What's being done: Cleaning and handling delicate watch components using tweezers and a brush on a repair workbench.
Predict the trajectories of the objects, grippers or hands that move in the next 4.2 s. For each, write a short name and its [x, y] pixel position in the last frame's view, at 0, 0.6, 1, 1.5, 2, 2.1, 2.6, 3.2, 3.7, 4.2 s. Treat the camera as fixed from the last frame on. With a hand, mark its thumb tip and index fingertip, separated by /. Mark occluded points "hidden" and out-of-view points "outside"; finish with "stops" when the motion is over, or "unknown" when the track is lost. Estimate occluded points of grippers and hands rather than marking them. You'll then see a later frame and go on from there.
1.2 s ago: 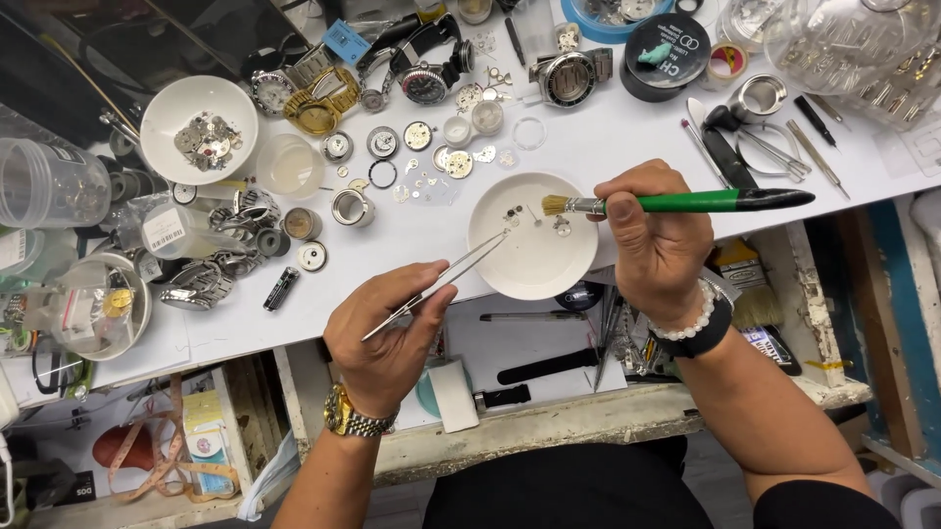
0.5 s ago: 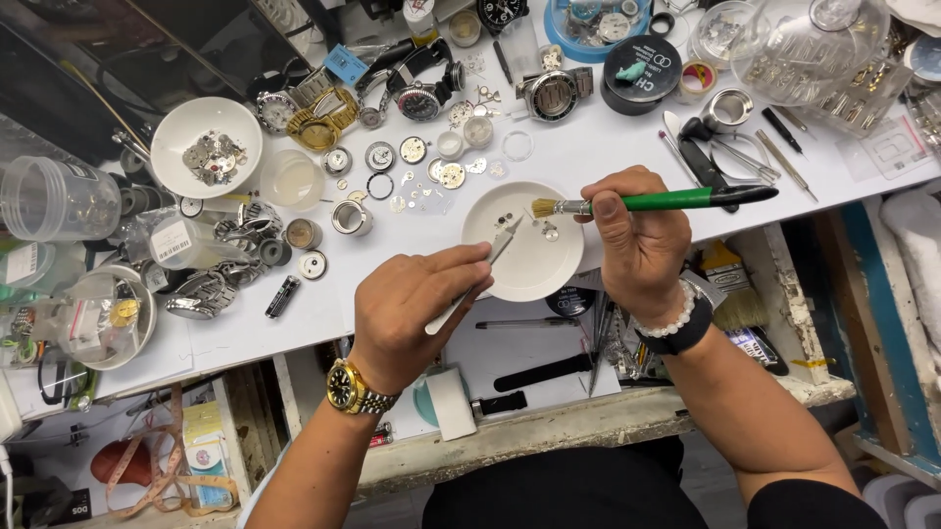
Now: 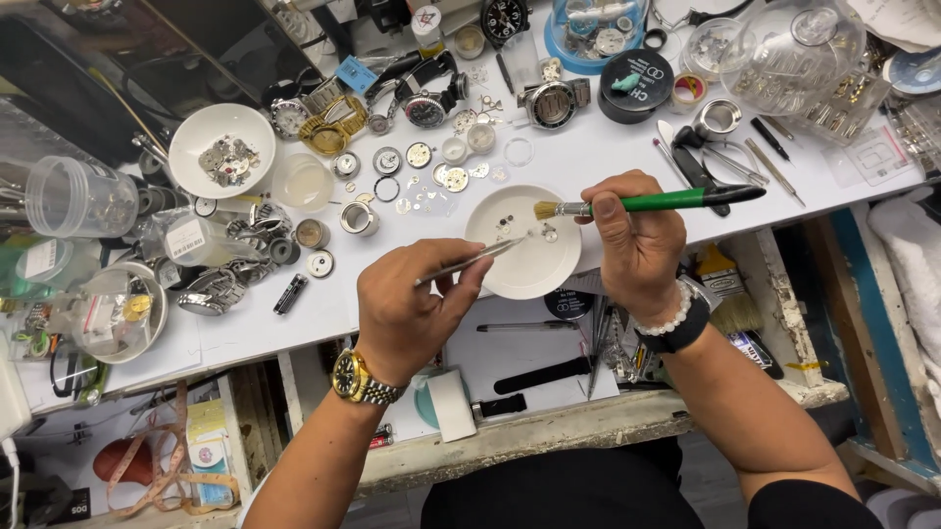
metal tweezers: [469, 262] [449, 261] [452, 262] [450, 264] [459, 173] [466, 173] [428, 243] [426, 256] [433, 256] [466, 257]
green-handled brush: [651, 203] [585, 247] [582, 269] [604, 245] [650, 187] [650, 189] [645, 199] [646, 200] [651, 199] [664, 194]
left hand: [482, 258]/[478, 251] [469, 253]/[458, 254] [470, 255]/[457, 256] [471, 257]/[459, 256] [470, 169]/[457, 166] [476, 169]/[462, 163] [446, 237]/[429, 228] [439, 255]/[421, 248] [447, 255]/[428, 249] [481, 259]/[466, 246]
right hand: [613, 195]/[591, 201] [537, 242]/[543, 244] [537, 261]/[536, 265] [561, 242]/[552, 253] [614, 180]/[591, 196] [613, 181]/[590, 196] [611, 190]/[587, 203] [611, 190]/[589, 202] [620, 192]/[591, 204] [630, 182]/[601, 195]

